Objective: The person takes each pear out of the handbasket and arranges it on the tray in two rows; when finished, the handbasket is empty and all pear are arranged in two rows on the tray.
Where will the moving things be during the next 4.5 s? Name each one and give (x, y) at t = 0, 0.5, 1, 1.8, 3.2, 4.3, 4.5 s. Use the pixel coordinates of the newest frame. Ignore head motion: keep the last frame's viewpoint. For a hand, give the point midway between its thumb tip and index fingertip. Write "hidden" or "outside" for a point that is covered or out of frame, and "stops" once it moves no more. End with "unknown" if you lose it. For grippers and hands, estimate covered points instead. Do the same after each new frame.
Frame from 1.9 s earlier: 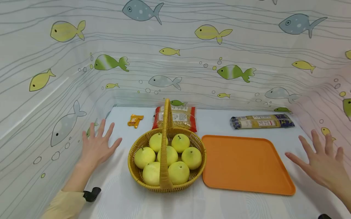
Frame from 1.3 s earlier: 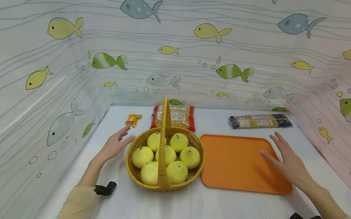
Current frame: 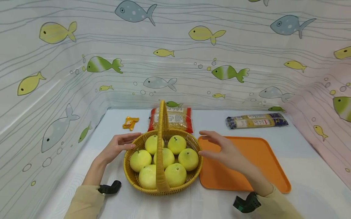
right hand: (197, 143) (186, 153) (183, 158) (182, 159) (182, 159) (183, 157) (184, 155)

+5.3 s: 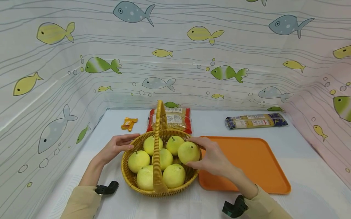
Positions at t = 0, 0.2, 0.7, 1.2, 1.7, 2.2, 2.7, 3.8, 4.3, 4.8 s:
round yellow pear: (189, 153) (190, 151) (193, 148) (198, 143) (203, 138) (208, 134) (209, 136) stops
right hand: (184, 153) (185, 151) (189, 148) (193, 143) (200, 138) (205, 133) (206, 135) (204, 137) stops

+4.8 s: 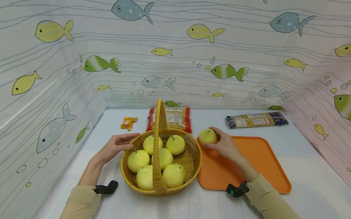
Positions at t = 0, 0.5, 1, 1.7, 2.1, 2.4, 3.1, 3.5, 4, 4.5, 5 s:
right hand: (204, 137) (204, 137) (205, 134) (205, 129) (198, 132) (191, 139) (179, 155) (172, 165) (170, 172) (169, 174) (167, 175)

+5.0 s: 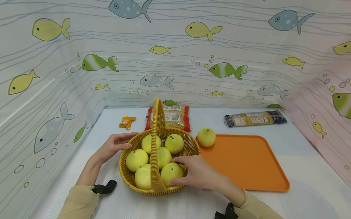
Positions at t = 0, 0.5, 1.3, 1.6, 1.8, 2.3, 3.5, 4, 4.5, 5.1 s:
round yellow pear: (172, 175) (172, 174) (172, 175) (172, 175) (172, 175) (173, 174) (174, 172) (176, 170) (179, 166) (184, 161)
right hand: (166, 174) (165, 175) (164, 175) (164, 175) (165, 174) (165, 173) (169, 169) (171, 167) (174, 163) (180, 157)

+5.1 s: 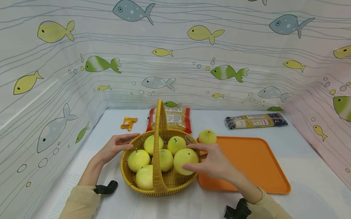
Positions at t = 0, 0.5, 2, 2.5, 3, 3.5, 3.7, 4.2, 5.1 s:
round yellow pear: (186, 162) (192, 157) (210, 142) (215, 139) (218, 137) (219, 137) (221, 136) (224, 135) (226, 136)
right hand: (181, 158) (188, 153) (207, 138) (212, 134) (216, 131) (217, 131) (218, 130) (222, 130) (224, 131)

